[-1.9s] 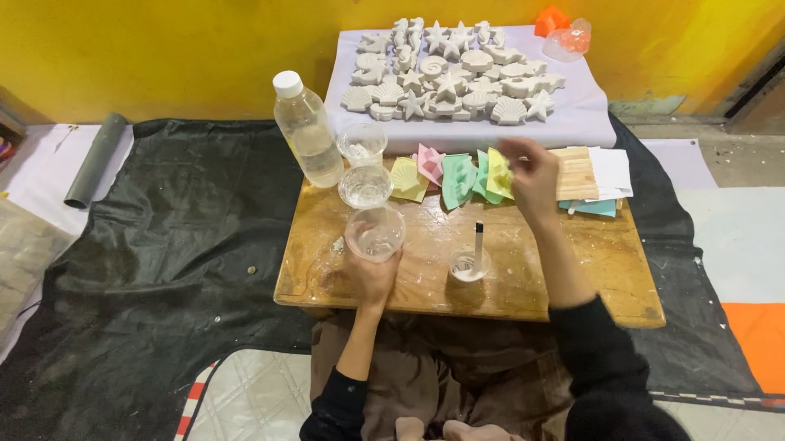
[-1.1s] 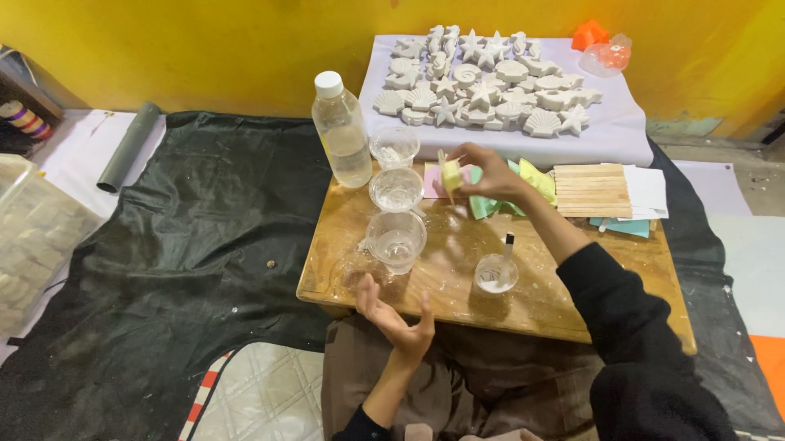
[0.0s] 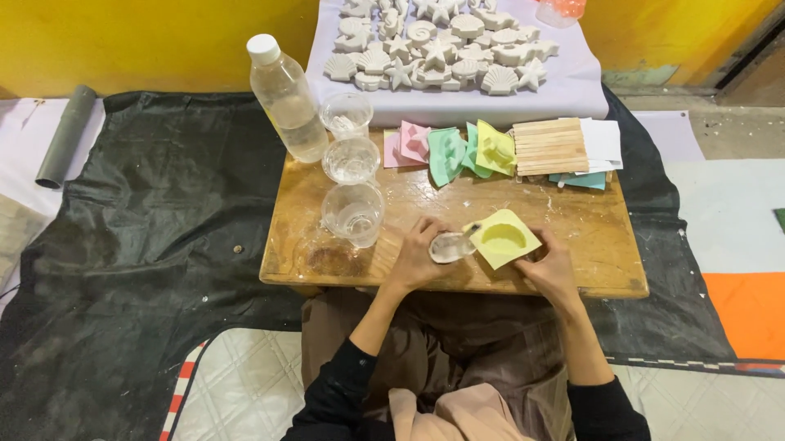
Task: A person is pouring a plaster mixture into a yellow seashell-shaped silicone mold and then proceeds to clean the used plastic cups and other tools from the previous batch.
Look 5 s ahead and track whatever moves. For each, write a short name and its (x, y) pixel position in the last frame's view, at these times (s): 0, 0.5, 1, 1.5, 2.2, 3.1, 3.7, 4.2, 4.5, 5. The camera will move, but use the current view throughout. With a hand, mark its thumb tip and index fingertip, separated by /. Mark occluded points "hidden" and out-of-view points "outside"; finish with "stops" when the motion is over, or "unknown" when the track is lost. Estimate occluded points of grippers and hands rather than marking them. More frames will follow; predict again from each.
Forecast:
yellow seashell silicone mold: (503, 238) (483, 264) stops
small plastic cup of plaster: (449, 247) (440, 240) (455, 240) (457, 232) (451, 223) (462, 223) (463, 225) (456, 219) (452, 213) (454, 208)
wooden stirring stick with black tip: (464, 238) (461, 245) (471, 241) (478, 233) (469, 226) (479, 228) (481, 235) (479, 231) (471, 211) (475, 210)
left hand: (462, 264)/(452, 233) (450, 246)/(444, 219) (464, 251)/(471, 223) (461, 241)/(473, 216) (453, 198)/(462, 199) (479, 211)/(485, 206) (478, 214)/(483, 207) (470, 201)/(481, 200) (456, 182)/(471, 190) (455, 178)/(470, 186)
right hand: (506, 260)/(519, 227) (487, 268)/(492, 216) (480, 248)/(468, 248) (501, 247)/(489, 243) (480, 241)/(476, 241) (487, 236)/(487, 240) (488, 240)/(490, 246) (496, 242)/(492, 244) (486, 221)/(481, 222) (494, 223)/(485, 223)

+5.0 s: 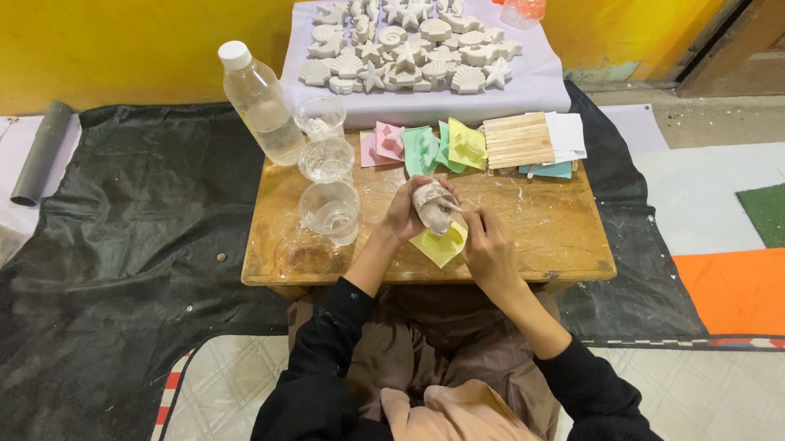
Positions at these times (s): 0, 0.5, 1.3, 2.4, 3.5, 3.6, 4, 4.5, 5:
yellow seashell silicone mold: (439, 244) (439, 244) (439, 244) (439, 244) (439, 244) (439, 244) (439, 244) (439, 244) (411, 230)
small plastic cup of plaster: (433, 206) (432, 198) (444, 204) (442, 211) (449, 217) (449, 216) (431, 210) (410, 238) (390, 245)
wooden stirring stick with black tip: (453, 207) (470, 212) (477, 207) (471, 184) (466, 208) (467, 206) (451, 194) (432, 219) (395, 223)
left hand: (432, 177)/(447, 183) (423, 176)/(443, 181) (436, 196)/(466, 196) (419, 208)/(457, 203) (419, 201)/(460, 201) (418, 200)/(453, 196) (394, 208)/(416, 200) (414, 258)/(398, 227) (383, 268)/(367, 244)
right hand: (472, 218)/(463, 218) (496, 204)/(493, 205) (502, 193)/(497, 199) (495, 171)/(491, 182) (475, 191)/(480, 198) (468, 194)/(475, 187) (430, 243)/(449, 204) (414, 260)/(414, 228) (408, 265)/(404, 222)

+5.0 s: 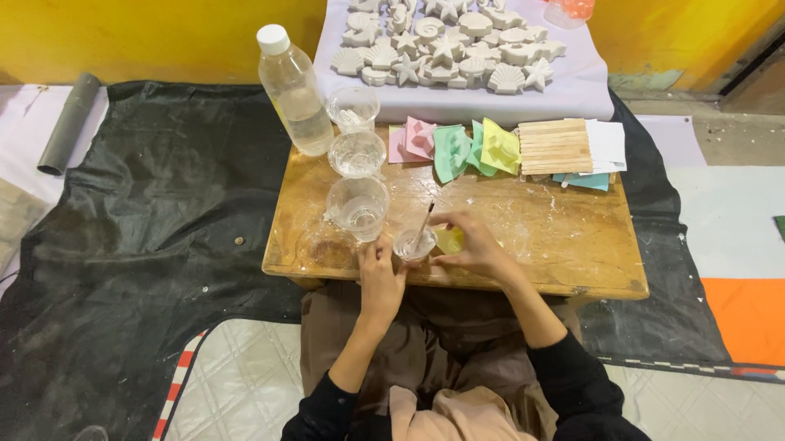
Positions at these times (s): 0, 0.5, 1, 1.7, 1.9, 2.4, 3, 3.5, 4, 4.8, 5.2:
clear plastic water cup: (358, 207) (358, 207) (368, 211) (395, 234) (398, 236) (401, 235) (405, 234) (404, 234) (347, 210) (339, 204) (339, 204)
yellow seashell silicone mold: (450, 239) (480, 230) (504, 233) stops
wooden stirring stick with black tip: (423, 225) (429, 226) (429, 226) (429, 226) (429, 226) (429, 226) (429, 226) (429, 226) (429, 226) (433, 230) (438, 237)
left hand: (405, 268)/(391, 243) (388, 242)/(336, 235) (399, 225)/(356, 191) (411, 262)/(397, 210) (411, 262)/(398, 216) (401, 267)/(398, 207) (406, 262)/(402, 207) (406, 260)/(401, 207) (378, 228)/(337, 184) (418, 270)/(385, 234) (438, 259)/(406, 223)
right hand: (431, 267)/(429, 224) (469, 245)/(486, 216) (463, 227)/(470, 204) (414, 287)/(405, 283) (414, 288)/(406, 285) (414, 288)/(407, 285) (416, 285)/(408, 282) (414, 285)/(407, 282) (457, 225)/(467, 209) (436, 221)/(437, 220) (440, 229)/(447, 231)

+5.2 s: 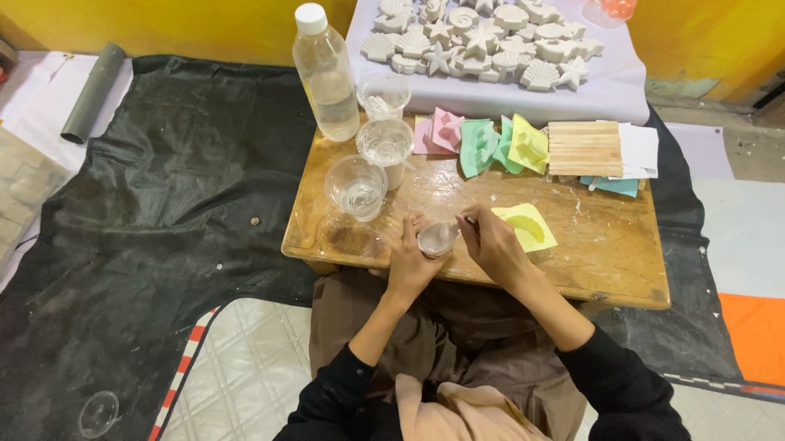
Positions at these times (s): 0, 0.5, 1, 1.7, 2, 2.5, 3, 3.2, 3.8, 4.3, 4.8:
small plastic cup of plaster: (435, 239) (437, 240) (448, 243) (450, 241) (452, 243) (456, 245) (458, 246) (460, 246) (460, 246) (462, 246) (470, 246)
wooden stirring stick with black tip: (454, 228) (455, 231) (466, 237) (467, 234) (468, 237) (477, 231) (473, 242) (476, 234) (476, 232) (480, 234) (500, 245)
left hand: (453, 251)/(422, 212) (451, 255)/(427, 217) (465, 260)/(442, 220) (465, 261)/(443, 220) (457, 260)/(445, 225) (466, 266)/(450, 225) (465, 266)/(453, 226) (467, 266)/(452, 228) (469, 267)/(455, 227) (466, 262)/(463, 222) (471, 265)/(468, 225)
right hand: (457, 220)/(464, 223) (462, 223)/(469, 231) (474, 225)/(473, 231) (471, 224)/(472, 229) (464, 230)/(469, 234) (484, 218)/(488, 220) (469, 237)/(474, 239) (481, 225)/(481, 228) (477, 225)/(480, 225) (482, 229)/(489, 230) (519, 232)/(522, 244)

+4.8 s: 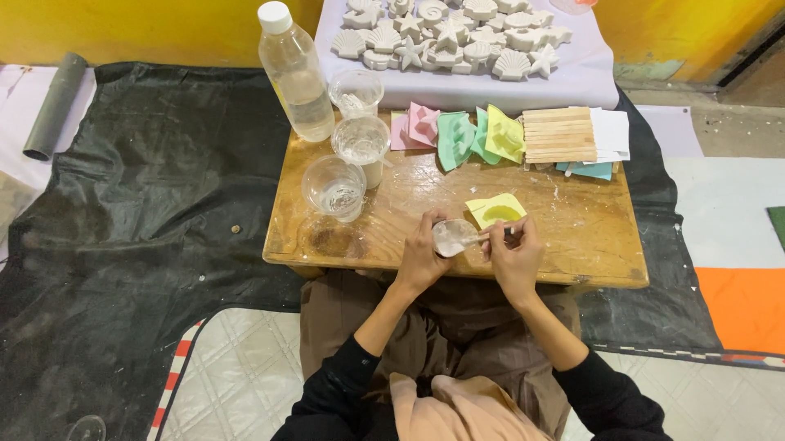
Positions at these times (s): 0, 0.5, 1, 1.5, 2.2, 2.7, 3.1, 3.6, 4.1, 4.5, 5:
wooden stirring stick with black tip: (481, 235) (470, 241) (473, 241) (473, 239) (475, 224) (470, 224) (470, 227) (468, 226) (471, 223) (476, 238) (481, 224)
left hand: (454, 256)/(448, 217) (465, 261)/(457, 229) (457, 255)/(451, 227) (459, 254)/(453, 226) (461, 256)/(458, 227) (468, 257)/(458, 229) (473, 260)/(461, 231) stops
right hand: (498, 221)/(502, 233) (466, 239)/(474, 241) (477, 231)/(485, 237) (476, 230)/(483, 236) (472, 214)/(480, 218) (465, 214)/(475, 219) (459, 222)/(468, 224) (460, 222)/(467, 221) (466, 216)/(474, 217) (477, 226)/(485, 229) (479, 220)/(485, 222)

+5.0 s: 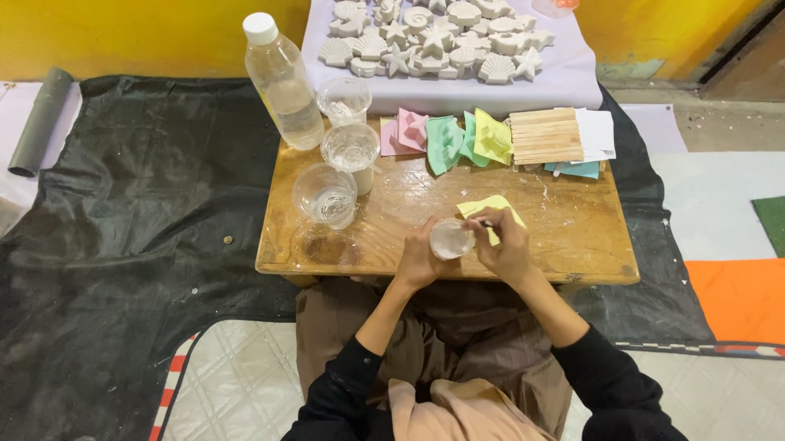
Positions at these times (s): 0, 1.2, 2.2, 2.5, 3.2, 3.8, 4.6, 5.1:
wooden stirring stick with black tip: (472, 225) (466, 226) (461, 216) (471, 227) (464, 237) (456, 248) (452, 229) (462, 237)
left hand: (468, 261)/(453, 232) (463, 258)/(450, 231) (462, 262)/(449, 229) (462, 258)/(449, 230) (455, 248)/(439, 225) (454, 251)/(438, 222) stops
right hand: (470, 221)/(476, 223) (462, 223)/(469, 227) (459, 208)/(462, 209) (478, 215)/(483, 217) (463, 236)/(462, 234) (446, 245)/(454, 250) (450, 222)/(458, 240) (456, 232)/(465, 240)

